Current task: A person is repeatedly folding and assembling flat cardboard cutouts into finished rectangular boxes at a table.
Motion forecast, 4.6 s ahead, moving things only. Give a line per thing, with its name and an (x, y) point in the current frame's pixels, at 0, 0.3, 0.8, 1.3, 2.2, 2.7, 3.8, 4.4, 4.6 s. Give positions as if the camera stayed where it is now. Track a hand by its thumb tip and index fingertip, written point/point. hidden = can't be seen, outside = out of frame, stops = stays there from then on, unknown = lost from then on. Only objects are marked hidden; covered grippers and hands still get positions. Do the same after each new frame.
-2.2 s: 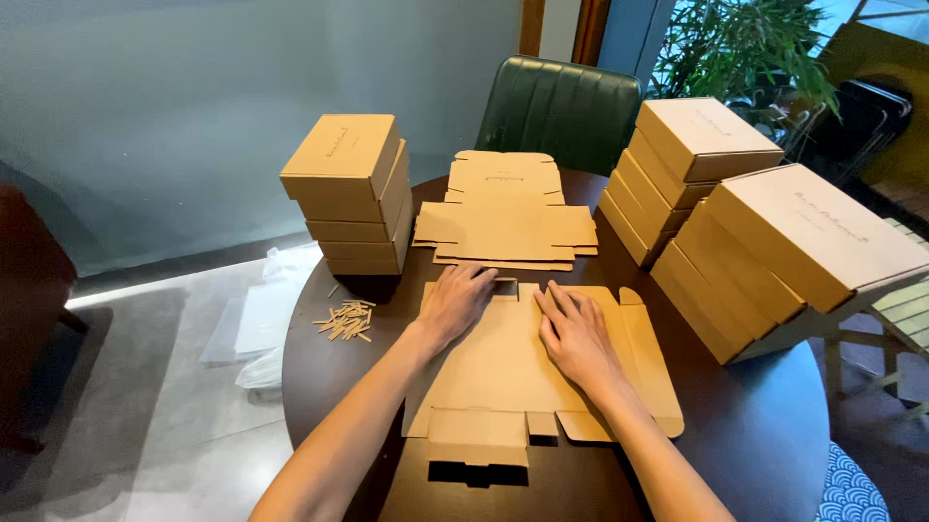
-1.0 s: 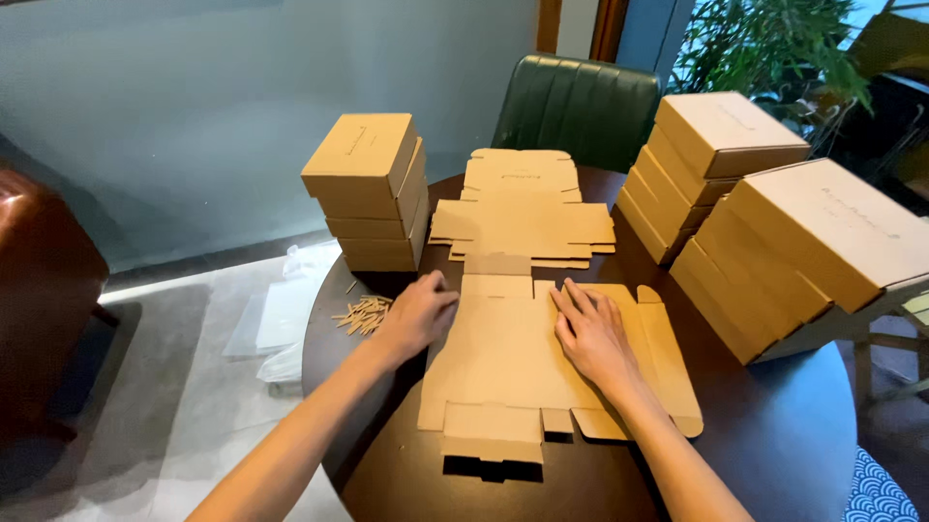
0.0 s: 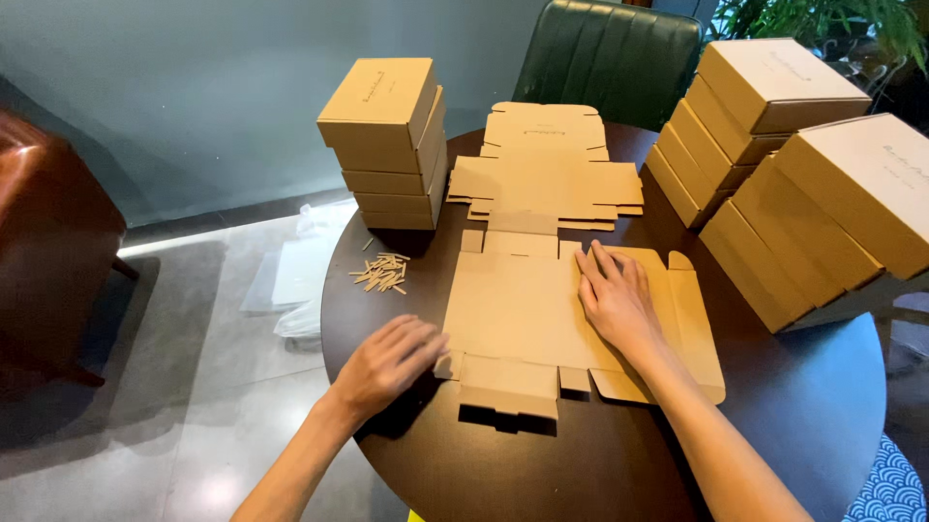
brown die-cut cardboard box blank: (563, 322) (562, 321) (562, 321) (562, 321) (561, 322) (559, 325) (569, 322) (540, 301) (537, 304)
left hand: (445, 359)/(450, 339) (450, 396)/(451, 313) (446, 357)/(452, 341) (452, 375)/(449, 317) (466, 309)/(451, 285) (467, 321)/(458, 285) (464, 324)/(468, 287) (430, 267)/(446, 266) (429, 272)/(452, 274)
right hand: (585, 280)/(578, 255) (584, 279)/(577, 255) (584, 280)/(578, 255) (584, 279)/(577, 255) (585, 279)/(577, 254) (536, 311)/(522, 290) (541, 311)/(530, 283) (545, 298)/(538, 276) (542, 302)/(533, 286)

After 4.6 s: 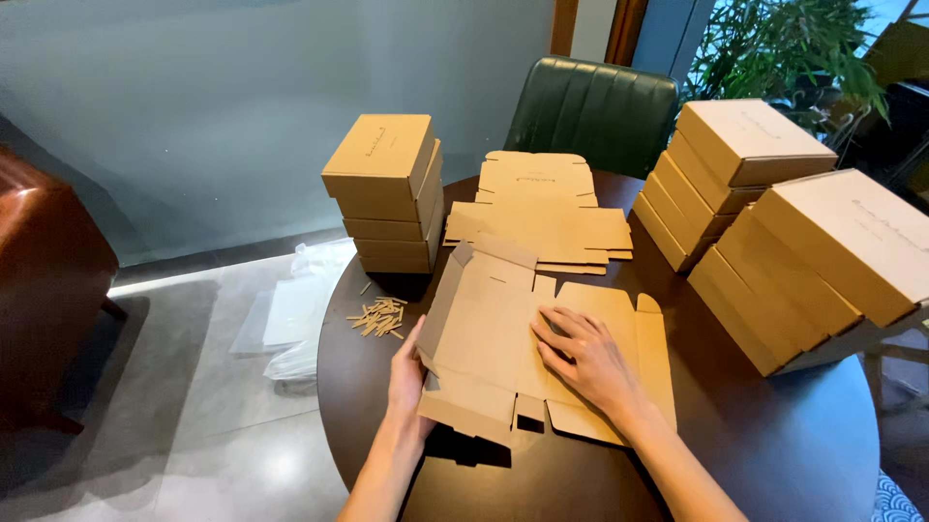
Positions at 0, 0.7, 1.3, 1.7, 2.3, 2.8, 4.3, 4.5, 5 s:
brown die-cut cardboard box blank: (534, 348) (540, 358) (505, 313) (510, 315) (562, 336) (558, 326) (567, 338) stops
left hand: (429, 317)/(450, 318) (504, 326)/(503, 301) (504, 304)/(509, 275) (513, 317)/(519, 289) (528, 313)/(530, 290) (512, 314)/(516, 299) (539, 322)/(543, 324) stops
right hand: (539, 346)/(530, 329) (536, 353)/(527, 324) (530, 325)/(523, 319) (546, 343)/(536, 333) (554, 362)/(557, 364) (601, 329)/(625, 297) (612, 348)/(612, 327) (611, 346)/(614, 325) (622, 318)/(615, 300)

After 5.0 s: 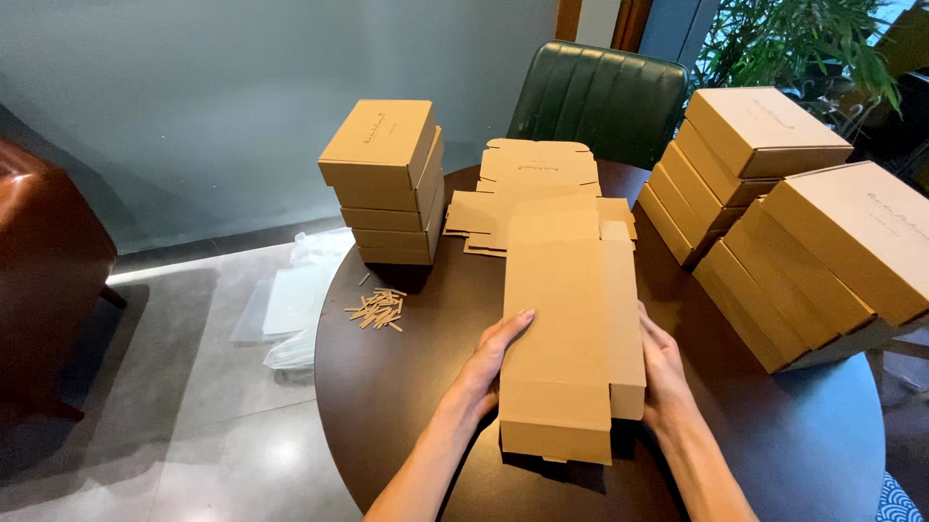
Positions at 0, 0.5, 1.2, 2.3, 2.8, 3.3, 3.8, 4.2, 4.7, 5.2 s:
brown die-cut cardboard box blank: (565, 329) (558, 325) (554, 321) (552, 311) (530, 284) (572, 317) (564, 399) (547, 287) (540, 269) (569, 287)
left hand: (535, 313)/(543, 314) (528, 312)/(546, 316) (530, 316)/(550, 321) (525, 312)/(537, 311) (493, 300)/(511, 296) (452, 292)/(463, 344) (518, 370)/(518, 353) (479, 289)/(472, 281) (489, 296)/(498, 303) (530, 312)/(518, 278)
right hand: (625, 311)/(618, 292) (610, 317)/(614, 283) (608, 322)/(602, 279) (620, 311)/(617, 280) (619, 316)/(601, 298) (689, 298)/(670, 300) (699, 290)/(687, 286) (740, 291)/(713, 298) (656, 303)/(643, 276) (618, 314)/(626, 276)

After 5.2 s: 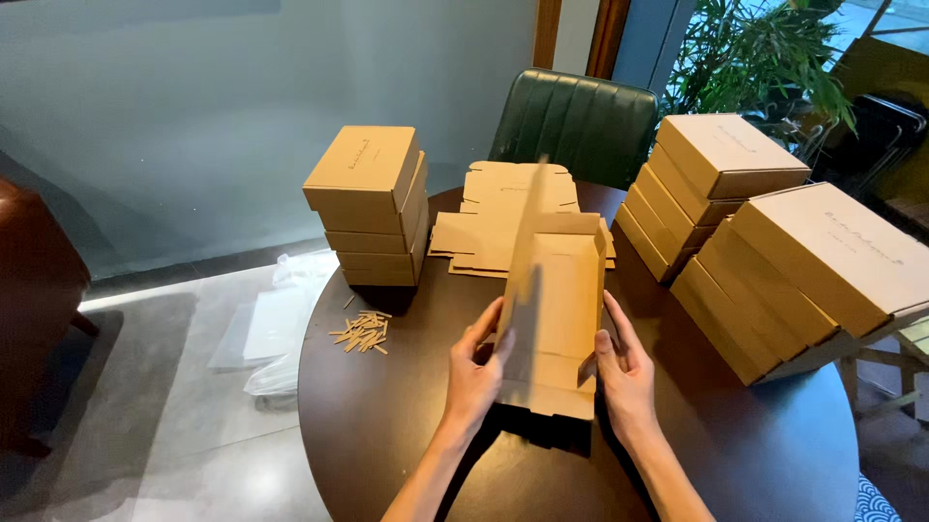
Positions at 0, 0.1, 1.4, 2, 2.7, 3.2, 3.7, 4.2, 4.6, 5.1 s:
brown die-cut cardboard box blank: (552, 307) (552, 308) (546, 292) (547, 283) (532, 277) (537, 273) (579, 267) (577, 267) (563, 269) (570, 274)
left hand: (515, 333)/(502, 299) (515, 331)/(503, 299) (504, 330)/(490, 301) (506, 328)/(491, 302) (495, 330)/(478, 321) (495, 320)/(500, 339) (520, 340)/(514, 354) (513, 330)/(531, 341) (527, 335)/(526, 324) (523, 333)/(514, 320)
right hand: (600, 333)/(606, 296) (603, 331)/(606, 296) (579, 344)/(590, 308) (565, 352)/(597, 298) (554, 358)/(578, 304) (551, 371)/(597, 297) (598, 337)/(625, 304) (592, 347)/(597, 329) (573, 351)/(615, 339) (567, 356)/(584, 341)

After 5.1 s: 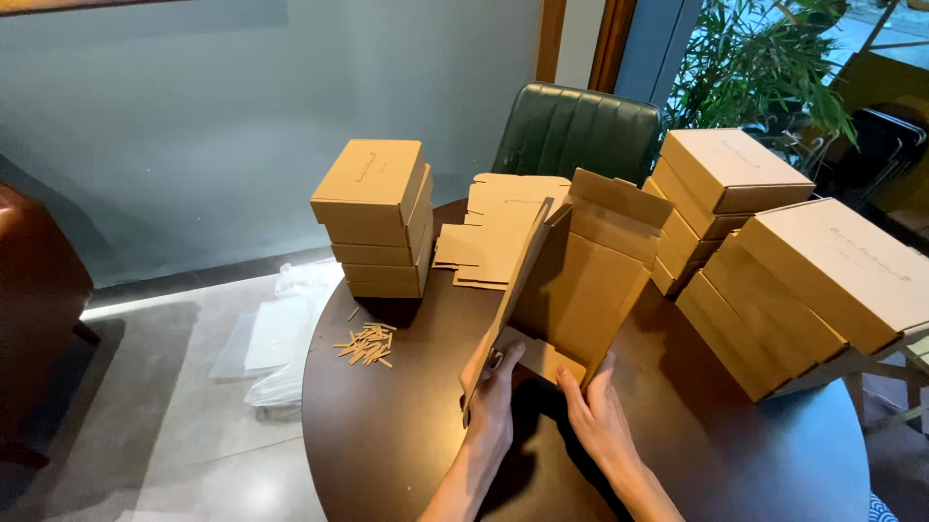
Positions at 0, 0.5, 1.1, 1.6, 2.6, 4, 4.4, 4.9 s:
brown die-cut cardboard box blank: (569, 287) (573, 285) (578, 289) (569, 289) (537, 301) (532, 303) (535, 300) (518, 305)
left hand: (521, 347)/(513, 333) (525, 348)/(510, 346) (525, 343)/(516, 331) (520, 353)/(512, 366) (528, 365)/(520, 368) (541, 375)/(522, 385) (542, 368)/(531, 370) (528, 361)/(506, 363)
right hand: (566, 370)/(583, 354) (581, 369)/(600, 343) (579, 373)/(614, 360) (579, 376)/(586, 377) (532, 396)/(572, 350) (535, 396)/(572, 347) (542, 390)/(570, 349) (534, 403)/(567, 361)

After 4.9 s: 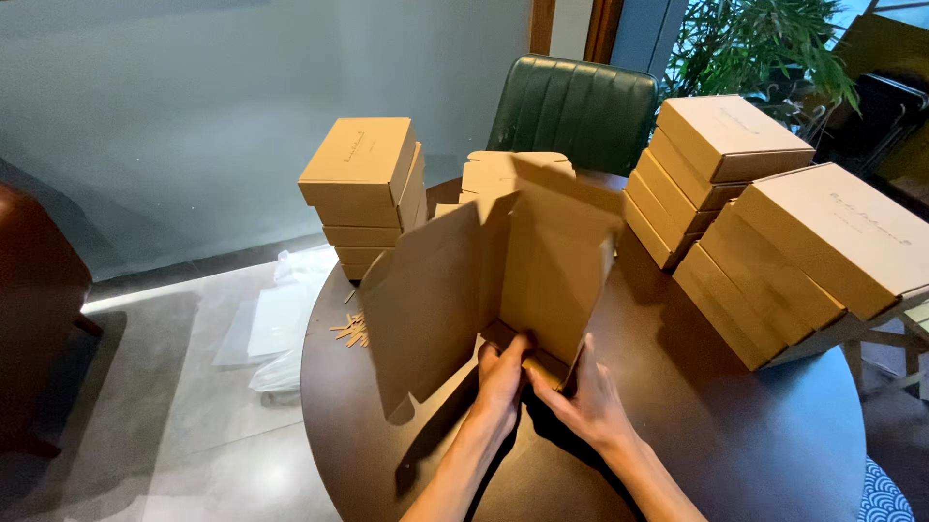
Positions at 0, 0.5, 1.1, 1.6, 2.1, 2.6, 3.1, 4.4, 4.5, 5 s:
brown die-cut cardboard box blank: (514, 283) (526, 276) (507, 299) (569, 256) (570, 263) (568, 264) (568, 268) (597, 262) (597, 260) (573, 259)
left hand: (525, 338)/(504, 341) (525, 342)/(523, 340) (528, 341)/(525, 331) (528, 310)/(523, 331) (524, 316)/(525, 327) (521, 317)/(518, 333) (511, 314)/(516, 328) (534, 333)/(529, 318) (559, 337)/(558, 330) (531, 321)/(521, 334)
right hand: (532, 379)/(564, 337) (529, 371)/(559, 323) (530, 384)/(556, 321) (537, 347)/(551, 343) (562, 343)/(563, 351) (558, 341)/(572, 365) (566, 338)/(576, 361) (582, 331)/(588, 358) (583, 333)/(591, 361) (559, 343)/(572, 360)

